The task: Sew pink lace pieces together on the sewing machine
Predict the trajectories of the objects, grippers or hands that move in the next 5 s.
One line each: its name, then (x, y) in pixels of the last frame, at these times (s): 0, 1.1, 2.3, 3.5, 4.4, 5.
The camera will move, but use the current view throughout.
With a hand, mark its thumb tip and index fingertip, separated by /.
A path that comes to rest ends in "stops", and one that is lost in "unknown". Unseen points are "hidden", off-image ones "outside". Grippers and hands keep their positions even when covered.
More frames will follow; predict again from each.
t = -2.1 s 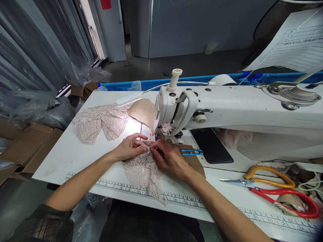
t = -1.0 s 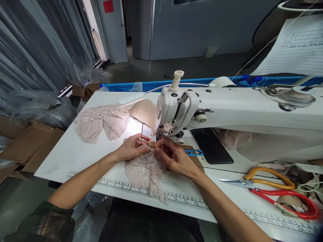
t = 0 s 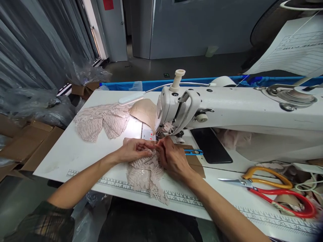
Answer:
left hand: (154, 155)/(154, 149) (152, 152)/(152, 149) (151, 154)/(149, 158) (149, 148)/(149, 146) (151, 158)/(151, 156) (149, 155)/(146, 158)
right hand: (158, 145)/(159, 146) (156, 144)/(159, 148) (153, 153)/(155, 157) (166, 144)/(167, 147) (167, 144)/(168, 148) (164, 148)/(165, 152)

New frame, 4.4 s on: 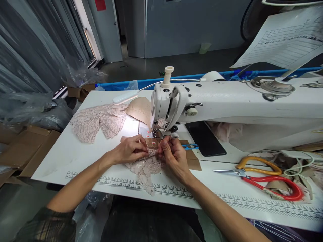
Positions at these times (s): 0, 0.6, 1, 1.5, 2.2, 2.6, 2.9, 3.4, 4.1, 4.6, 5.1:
pink lace piece: (145, 165) (144, 167) (143, 167) (144, 171) (147, 163) (151, 165) (150, 167) (129, 135) (139, 159) (137, 157) (138, 155)
beige foam bra cup: (140, 110) (140, 110) (140, 110) (140, 110) (140, 110) (140, 110) (140, 110) (140, 110) (140, 110) (141, 107) (147, 107)
left hand: (148, 155)/(148, 153) (146, 151)/(144, 155) (145, 148)/(141, 142) (149, 157)/(147, 157) (139, 144)/(139, 146) (153, 160)/(153, 143) (163, 158)/(162, 155) (135, 130)/(135, 130) (148, 136)/(145, 134) (145, 127)/(147, 126) unknown
right hand: (162, 140)/(164, 144) (159, 144)/(161, 148) (157, 151)/(159, 154) (155, 158)/(154, 162) (163, 158)/(161, 161) (167, 151)/(167, 155) (168, 154)/(170, 158) (177, 150)/(177, 154) (177, 148)/(175, 146) (150, 172)/(143, 161) (167, 157)/(157, 148)

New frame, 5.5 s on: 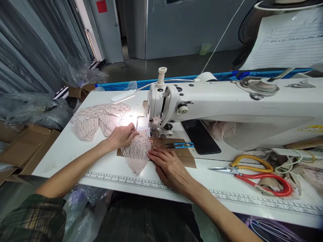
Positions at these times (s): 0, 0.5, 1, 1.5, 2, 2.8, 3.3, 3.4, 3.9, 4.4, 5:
pink lace piece: (137, 151) (135, 146) (137, 146) (136, 144) (137, 143) (132, 142) stops
left hand: (136, 132)/(132, 132) (141, 171)/(140, 162) (133, 154)/(138, 147) (148, 165)/(148, 164) (147, 163)/(149, 164) (145, 157)/(143, 160) (144, 158)/(144, 160) (145, 158)/(144, 160) (144, 156)/(144, 159) (145, 158)/(145, 160) (143, 155)/(145, 157)
right hand: (159, 162)/(146, 153) (163, 158)/(154, 151) (143, 171)/(137, 167) (153, 167)/(150, 167) (146, 157)/(147, 161) (149, 196)/(158, 205) (146, 159)/(143, 156) (146, 156)/(145, 157) (150, 153)/(150, 154) (148, 152)/(145, 153) (143, 158)/(144, 158)

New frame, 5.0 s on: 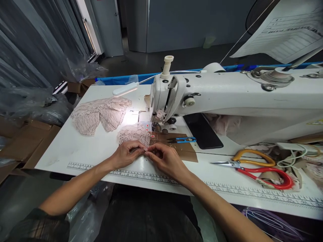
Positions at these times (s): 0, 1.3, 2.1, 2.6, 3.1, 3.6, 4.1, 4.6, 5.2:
pink lace piece: (135, 136) (138, 146) (139, 141) (135, 138) (136, 144) (136, 149) stops
left hand: (145, 150)/(147, 151) (147, 131)/(144, 128) (143, 122)/(141, 118) (155, 146)/(150, 138) (143, 164)/(142, 162) (137, 175)/(139, 178) (130, 164)/(131, 166) (125, 168)/(129, 172) (127, 162)/(129, 165)
right hand: (146, 152)/(146, 152) (166, 188)/(174, 199) (157, 150)/(159, 156) (157, 187)/(161, 197) (165, 148)/(161, 151) (151, 140)/(144, 138) (151, 141)/(143, 138) (148, 142)/(142, 138) (151, 143)/(143, 141)

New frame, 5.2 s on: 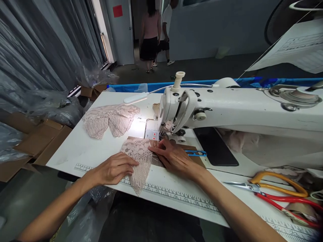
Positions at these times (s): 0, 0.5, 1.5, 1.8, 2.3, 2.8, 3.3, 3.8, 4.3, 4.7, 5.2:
pink lace piece: (139, 157) (140, 156) (138, 156) (138, 155) (138, 165) (143, 159) (147, 158) stops
left hand: (131, 170)/(134, 173) (130, 172)/(136, 173) (132, 175)/(137, 174) (132, 176)/(137, 173) (151, 153)/(151, 145) (154, 149)/(156, 142) (156, 145)/(159, 139) (157, 145)/(158, 139) (157, 146)/(159, 138) (156, 146)/(159, 139) (157, 148)/(158, 146)
right hand: (158, 153)/(149, 150) (158, 152)/(149, 147) (161, 161)/(149, 155) (162, 162)/(149, 154) (159, 161)/(149, 155) (163, 157)/(155, 152) (166, 155)/(158, 148) stops

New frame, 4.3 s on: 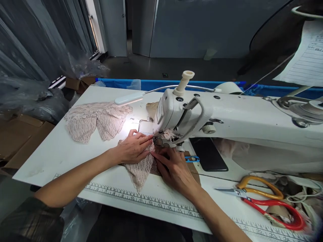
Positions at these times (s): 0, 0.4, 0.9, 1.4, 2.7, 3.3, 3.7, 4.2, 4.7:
pink lace piece: (139, 163) (138, 163) (138, 164) (141, 157) (143, 150) (140, 147) stops
left hand: (150, 151)/(152, 142) (149, 151)/(152, 142) (151, 153)/(151, 150) (151, 156)/(152, 146) (144, 142)/(146, 138) (145, 166)/(146, 159) (143, 152)/(151, 149) (142, 164)/(148, 163) (146, 165)/(149, 165)
right hand: (159, 160)/(151, 153) (158, 160)/(151, 152) (159, 160)/(152, 152) (158, 157)/(153, 149) (179, 169)/(171, 158) (151, 167)/(149, 161) (149, 180)/(143, 167) (157, 179)/(150, 171) (163, 155)/(153, 150)

